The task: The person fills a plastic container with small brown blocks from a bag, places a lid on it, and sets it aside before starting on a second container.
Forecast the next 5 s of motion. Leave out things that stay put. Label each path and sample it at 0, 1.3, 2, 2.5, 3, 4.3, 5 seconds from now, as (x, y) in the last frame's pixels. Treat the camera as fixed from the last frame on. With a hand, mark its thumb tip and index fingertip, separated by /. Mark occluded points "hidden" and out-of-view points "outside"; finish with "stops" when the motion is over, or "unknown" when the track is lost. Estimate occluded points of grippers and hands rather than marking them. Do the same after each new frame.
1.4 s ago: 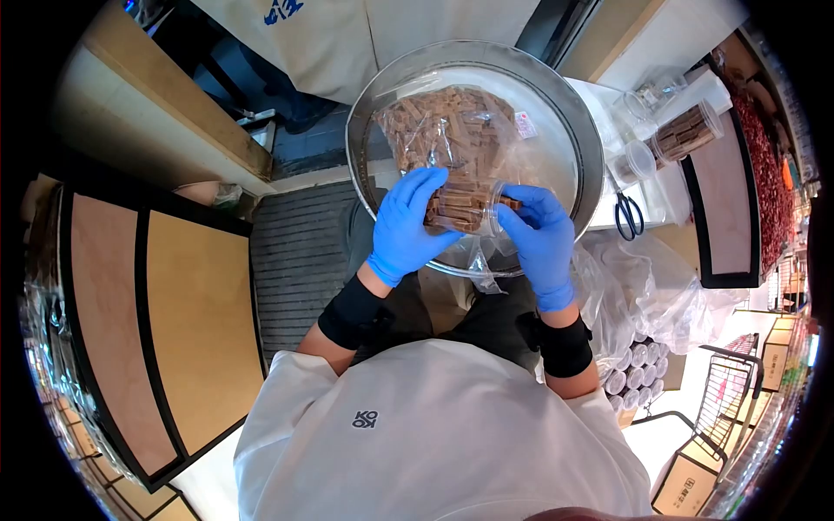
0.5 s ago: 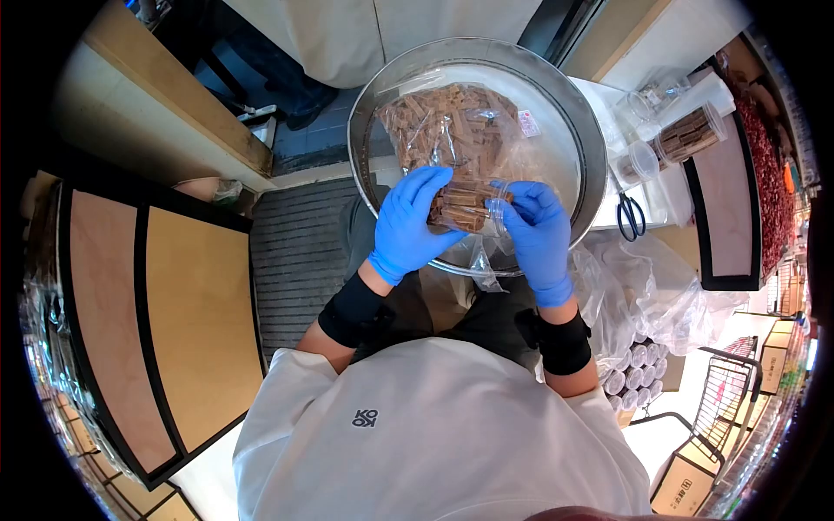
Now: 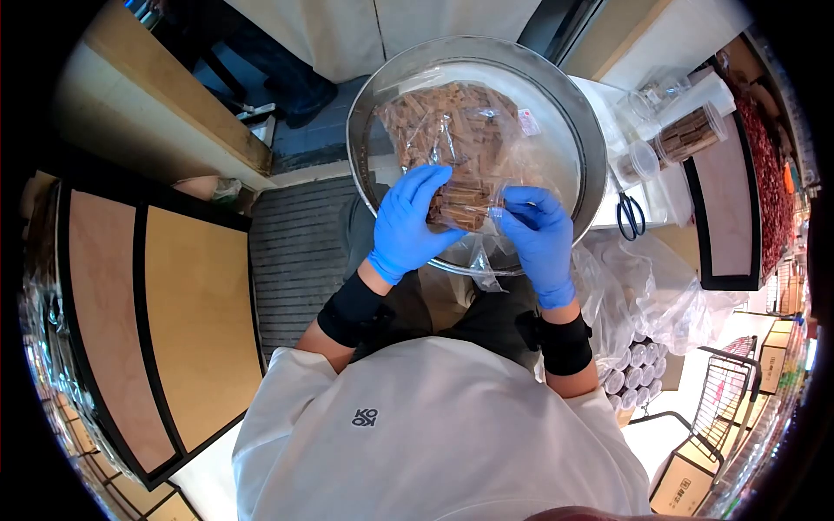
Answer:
clear plastic jar of brown sticks: (464, 204) (449, 177) (450, 178) (453, 179) stops
left hand: (460, 223)/(450, 167) (452, 204)/(412, 151) (456, 206)/(418, 153) (458, 206)/(419, 152) (457, 207)/(421, 153) (458, 209)/(422, 154) (457, 209)/(428, 154)
right hand: (495, 212)/(501, 190) (463, 208)/(461, 186) (465, 195)/(474, 155) (472, 205)/(473, 183) (472, 205)/(476, 185) (486, 197)/(480, 181) (482, 203)/(478, 184)

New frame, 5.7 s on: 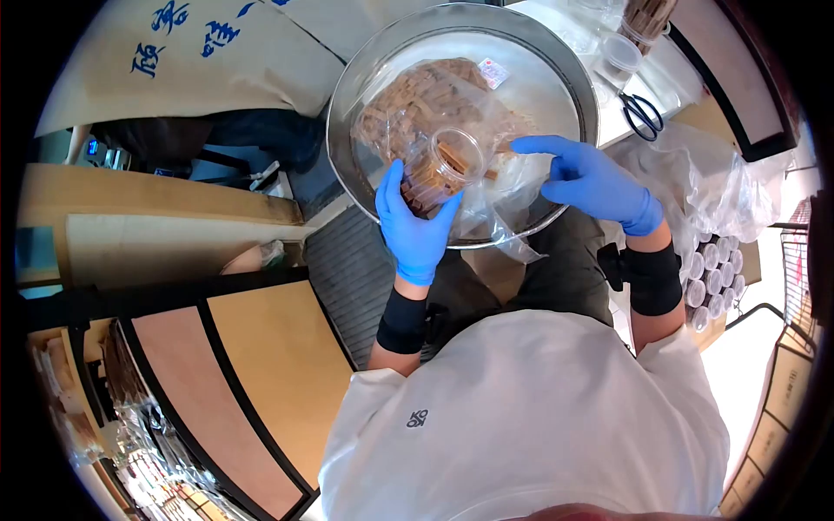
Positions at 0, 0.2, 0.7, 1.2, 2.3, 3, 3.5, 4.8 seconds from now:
clear plastic jar of brown sticks: (440, 171) (441, 171) (443, 172) (442, 177) (456, 182) stops
small bunch of brown sticks: (506, 147) (509, 145) (466, 152) (457, 153) hidden hidden hidden hidden
left hand: (455, 192)/(398, 159) (454, 192)/(397, 161) (457, 193)/(399, 160) (456, 195)/(399, 159) (462, 203)/(418, 158) stops
right hand: (551, 191)/(518, 154) (570, 181)/(533, 138) (537, 185)/(488, 145) (512, 192)/(475, 151) (501, 191)/(473, 163) (502, 167)/(498, 152) (484, 161)/(480, 146) (494, 167)/(484, 142)

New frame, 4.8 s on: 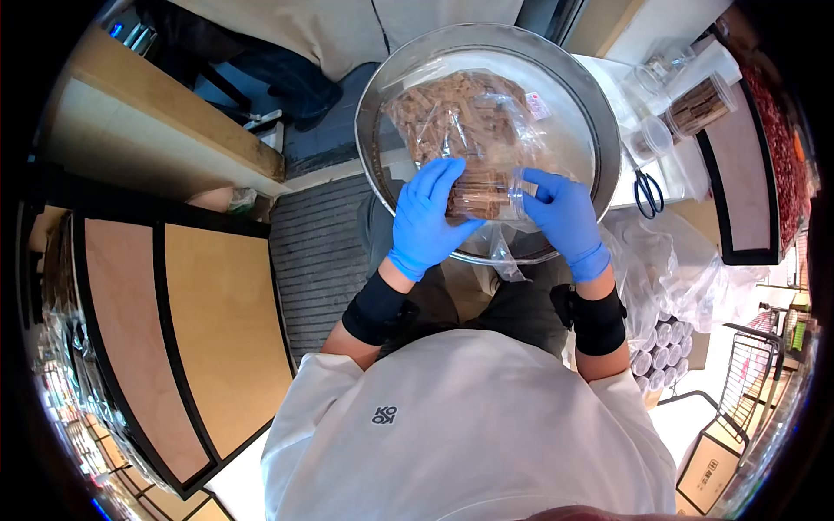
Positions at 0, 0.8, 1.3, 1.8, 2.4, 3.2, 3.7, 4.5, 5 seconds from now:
clear plastic jar of brown sticks: (485, 193) (491, 200) (490, 199) (489, 199) (488, 198) (489, 201) (489, 202) (472, 174) (462, 167)
right hand: (520, 191)/(519, 166) (524, 213)/(524, 194) (517, 199)/(523, 188) (516, 190)/(521, 179) (528, 197)/(513, 184) (526, 214)/(502, 187) (532, 204)/(513, 192) (521, 178)/(517, 163) (519, 197)/(511, 187)

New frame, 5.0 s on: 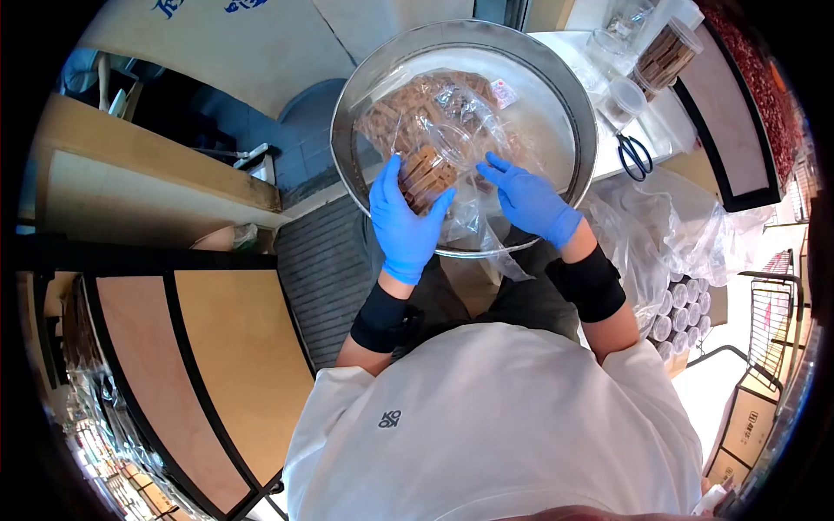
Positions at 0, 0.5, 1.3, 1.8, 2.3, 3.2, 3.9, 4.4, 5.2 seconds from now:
clear plastic jar of brown sticks: (434, 168) (446, 171) (455, 175) (454, 179) (456, 180) (459, 185) (465, 186) (453, 177) (450, 189)
thin brown stick: hidden hidden (487, 189) (494, 195) (476, 166) (474, 177) hidden hidden hidden
left hand: (450, 190)/(394, 154) (455, 195)/(410, 152) (461, 200)/(421, 154) (461, 202)/(424, 154) (460, 204)/(428, 155) (461, 209)/(433, 157) (464, 213)/(443, 159) (459, 206)/(417, 155) (448, 210)/(420, 162)
right hand: (499, 185)/(489, 178) (499, 201)/(491, 195) (485, 191)/(482, 185) (499, 197)/(503, 188) (491, 161)/(485, 158) (490, 176)/(478, 167) (469, 185)/(490, 192) (513, 202)/(514, 198) (513, 176)/(495, 148)

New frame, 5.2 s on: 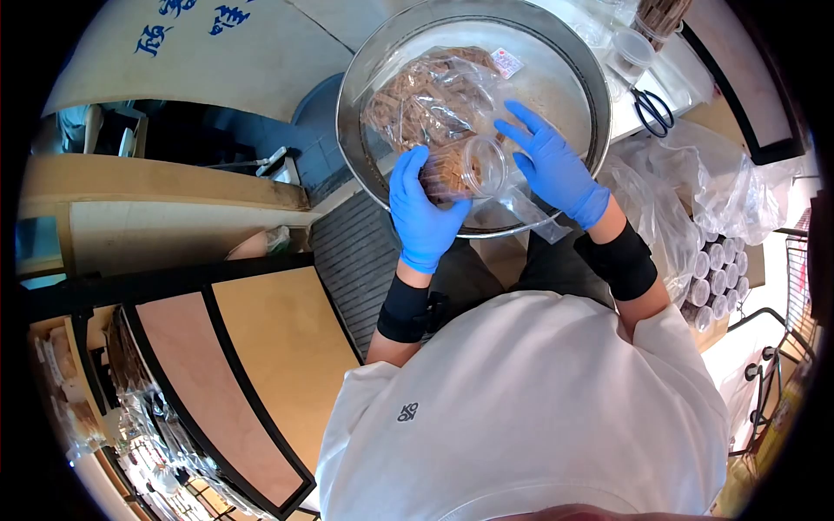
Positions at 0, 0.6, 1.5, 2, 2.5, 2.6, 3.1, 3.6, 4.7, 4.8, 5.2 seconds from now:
left hand: (464, 192)/(425, 148) (469, 192)/(442, 144) stops
right hand: (525, 148)/(501, 122) (496, 157)/(493, 145) (496, 150)/(491, 139) (494, 151)/(491, 149) (495, 145)/(492, 149) (495, 144)/(493, 151) (494, 139)/(497, 158) (500, 155)/(492, 154) (506, 155)/(495, 155) stops

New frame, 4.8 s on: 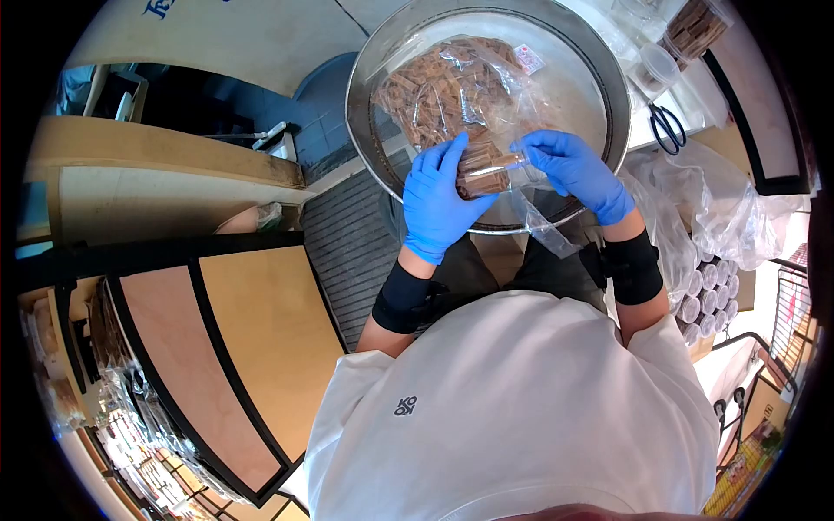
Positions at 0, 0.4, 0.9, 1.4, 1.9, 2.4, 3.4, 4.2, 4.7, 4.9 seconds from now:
short brown stick: (511, 156) (511, 154) (512, 153) (515, 150) (519, 149) (524, 157) (528, 143) (520, 156) stops
left hand: (491, 190)/(466, 131) (491, 189)/(465, 131) (490, 189)/(463, 130) (492, 188)/(464, 127) (492, 188)/(462, 129) (492, 188)/(463, 134) (492, 192)/(438, 124) (497, 192)/(468, 133) stops
right hand: (525, 152)/(513, 149) (524, 148)/(516, 146) (526, 143)/(514, 142) (538, 140)/(514, 138) (527, 146)/(513, 137) (531, 162)/(517, 146) (523, 156)/(521, 144) (535, 144)/(513, 138) stops

